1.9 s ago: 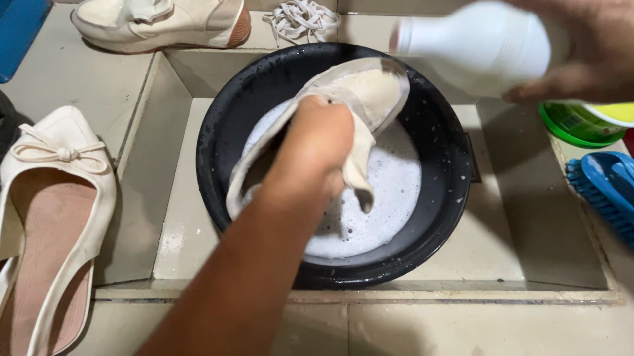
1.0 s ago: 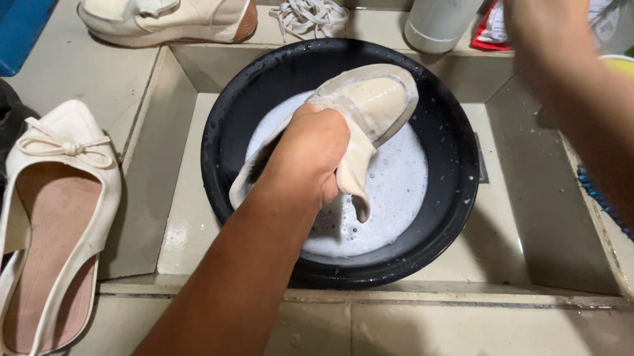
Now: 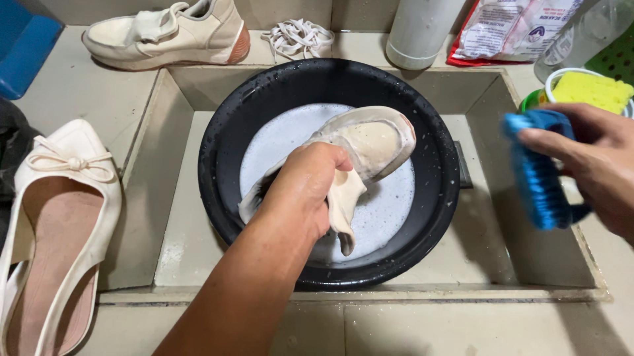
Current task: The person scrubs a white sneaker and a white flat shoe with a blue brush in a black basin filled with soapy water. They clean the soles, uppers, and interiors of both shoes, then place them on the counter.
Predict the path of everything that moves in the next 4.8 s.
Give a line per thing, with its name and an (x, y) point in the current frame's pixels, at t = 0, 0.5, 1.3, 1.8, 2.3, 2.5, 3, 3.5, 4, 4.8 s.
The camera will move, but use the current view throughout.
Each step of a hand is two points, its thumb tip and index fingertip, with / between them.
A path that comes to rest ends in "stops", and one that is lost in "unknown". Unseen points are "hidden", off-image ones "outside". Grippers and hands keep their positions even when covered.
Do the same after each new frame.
wet white sneaker with tan sole: (347, 168) (339, 169) (313, 164) (340, 162) (329, 172) (322, 171) (321, 182) (300, 199) (286, 210) (270, 213)
blue scrub brush: (543, 170) (437, 191) (413, 168) (374, 123) (323, 110) (340, 135) (333, 148) (310, 188) (307, 207) (328, 223)
left hand: (347, 161)/(352, 152) (337, 160)/(349, 153) (343, 111)/(348, 96) (318, 71)/(326, 95) (302, 83)/(323, 91) (293, 86)/(316, 96) (286, 104)/(307, 109) (245, 136)/(269, 141) (230, 159)/(245, 163) (235, 182)/(237, 171)
right hand: (525, 147)/(543, 122) (412, 144)/(407, 134) (393, 111)/(385, 106) (376, 70)/(376, 72) (335, 48)/(359, 78) (334, 68)/(359, 102) (332, 82)/(360, 114) (313, 122)/(342, 148) (302, 143)/(326, 165) (330, 175)/(349, 170)

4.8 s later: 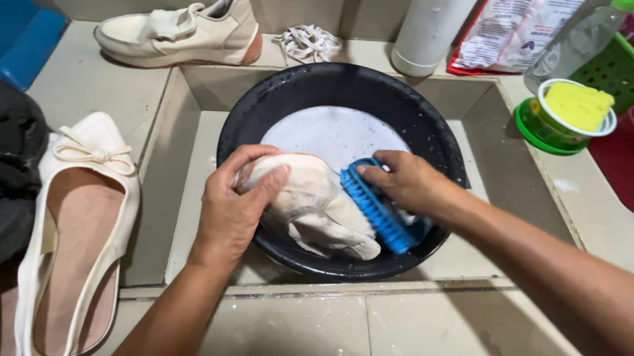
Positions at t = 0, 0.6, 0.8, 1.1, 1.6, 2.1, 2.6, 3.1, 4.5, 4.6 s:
wet white sneaker with tan sole: (312, 201) (315, 213) (317, 213) (318, 209) (317, 206) (319, 207) (321, 207) (329, 200) (295, 181) (302, 181)
blue scrub brush: (381, 208) (372, 207) (402, 210) (399, 218) (371, 216) (392, 199) (367, 188) (382, 189) (344, 189) (373, 177)
left hand: (283, 170)/(280, 160) (287, 182)/(286, 172) (288, 181)/(286, 172) (289, 179)/(287, 170) (289, 170)/(287, 166) (285, 167)/(284, 164) (289, 172)/(288, 167) (301, 149)/(291, 146) (282, 222)/(247, 149) (286, 224)/(252, 151)
right hand: (360, 169)/(375, 165) (347, 180)/(361, 164) (355, 187)/(371, 162) (353, 191)/(370, 171) (341, 186)/(359, 170) (350, 176)/(369, 154) (338, 162)/(351, 150) (354, 158)/(364, 146) (326, 175)/(339, 157) (347, 156)/(363, 142)

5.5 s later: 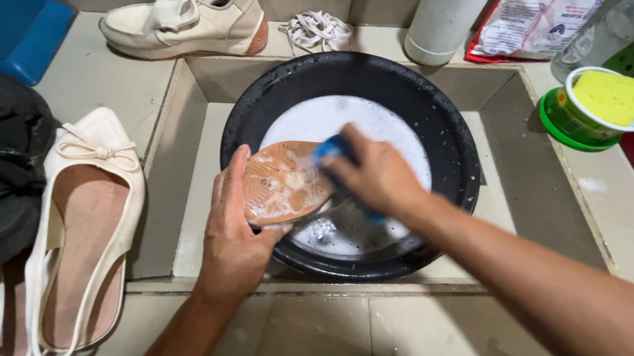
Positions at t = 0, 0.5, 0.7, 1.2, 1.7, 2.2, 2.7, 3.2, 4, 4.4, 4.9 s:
wet white sneaker with tan sole: (297, 184) (298, 183) (302, 177) (308, 177) (302, 179) (303, 180) (292, 177) (308, 186) (305, 150) (341, 171) (315, 143)
blue scrub brush: (347, 178) (346, 158) (391, 167) (375, 172) (370, 177) (364, 184) (323, 170) (316, 143) (340, 147) (350, 115) (363, 157)
left hand: (289, 222)/(244, 147) (287, 224)/(251, 153) (286, 223)/(249, 151) (289, 222)/(252, 151) (287, 223)/(249, 150) (291, 226)/(244, 146) (299, 206)/(263, 117) (309, 185)/(252, 69) (325, 173)/(269, 53) (347, 144)/(299, 11) (324, 165)/(305, 85)
right hand: (332, 161)/(348, 142) (322, 141)/(337, 120) (359, 142)/(379, 129) (349, 149)/(365, 136) (340, 159)/(358, 142) (343, 167)/(357, 151) (311, 164)/(322, 137) (314, 140)/(329, 113) (323, 150)/(337, 110) (335, 131)/(351, 86) (345, 139)/(359, 115)

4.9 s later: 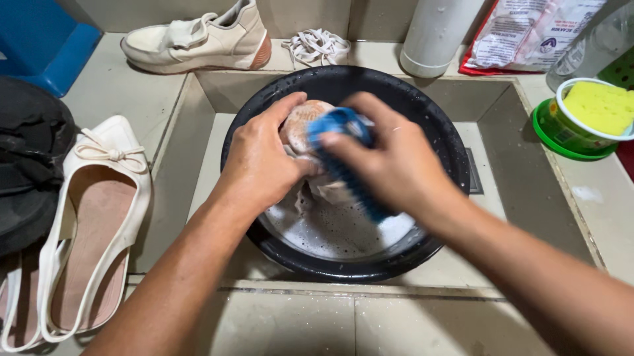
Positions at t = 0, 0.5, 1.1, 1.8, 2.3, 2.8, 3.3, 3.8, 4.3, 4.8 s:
wet white sneaker with tan sole: (309, 148) (307, 150) (303, 161) (306, 162) (308, 160) stops
blue scrub brush: (352, 160) (356, 170) (397, 142) (379, 137) (380, 133) (386, 130) (384, 142) (379, 143) (398, 155) (382, 132)
left hand: (317, 168)/(300, 96) (307, 177)/(283, 110) (282, 189)/(249, 133) (287, 189)/(258, 130) (289, 185)/(261, 126) (290, 182)/(261, 127) (288, 183)/(261, 127) (285, 182)/(262, 127) (283, 183)/(264, 125) (286, 179)/(265, 120)
right hand: (333, 143)/(349, 122) (336, 152)/(353, 134) (385, 154)/(381, 146) (369, 167)/(366, 161) (369, 171)/(366, 162) (370, 162)/(367, 156) (369, 166)/(362, 160) (367, 165)/(371, 162) (372, 170)/(378, 168) (367, 170)/(368, 164)

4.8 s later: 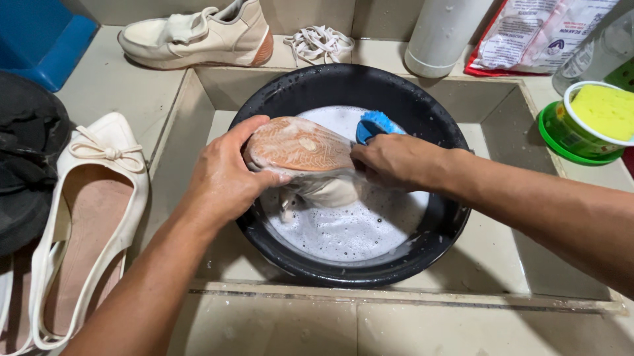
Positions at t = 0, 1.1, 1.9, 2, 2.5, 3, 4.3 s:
wet white sneaker with tan sole: (307, 156) (308, 164) (283, 169) (301, 170) (333, 169) (339, 187) (321, 171)
blue scrub brush: (381, 133) (404, 178) (310, 163) (364, 168) (415, 183) (415, 185) (423, 176)
left hand: (284, 180)/(263, 121) (282, 189)/(265, 130) (280, 190)/(267, 132) (283, 201)/(262, 141) (324, 162)/(324, 144) (370, 175)/(375, 162) (376, 126)/(381, 121)
right hand: (366, 171)/(367, 165) (365, 173)/(372, 177) (294, 169)/(310, 148) (327, 154)/(348, 139) (392, 171)/(384, 156) (386, 175)/(385, 164) (404, 159)/(407, 134)

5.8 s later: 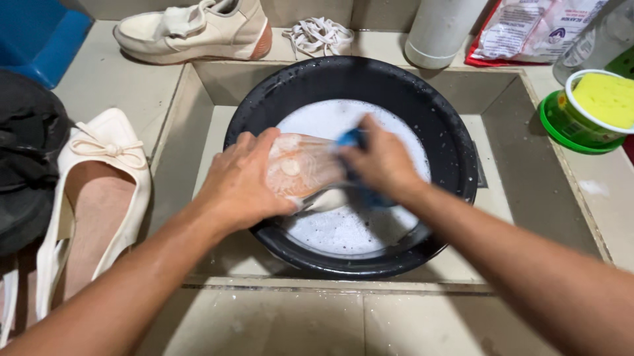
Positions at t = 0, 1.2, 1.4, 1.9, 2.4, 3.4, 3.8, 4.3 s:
wet white sneaker with tan sole: (302, 170) (309, 191) (311, 199) (317, 198) (319, 200) (318, 200) (319, 198) (313, 195)
blue scrub brush: (363, 168) (394, 181) (363, 174) (359, 167) (341, 162) (329, 154) (366, 169) (373, 174)
left hand: (292, 210)/(273, 130) (290, 188)/(286, 135) (289, 198)/(284, 147) (291, 197)/(281, 155) (290, 197)/(279, 157) (287, 195)/(277, 158) (289, 193)/(275, 158) (289, 195)/(272, 171)
right hand: (333, 152)/(351, 134) (351, 152)/(371, 162) (333, 157)/(364, 166) (332, 150)/(352, 159) (319, 148)/(342, 157) (315, 139)/(344, 150) (332, 149)/(355, 159) (346, 156)/(368, 166)

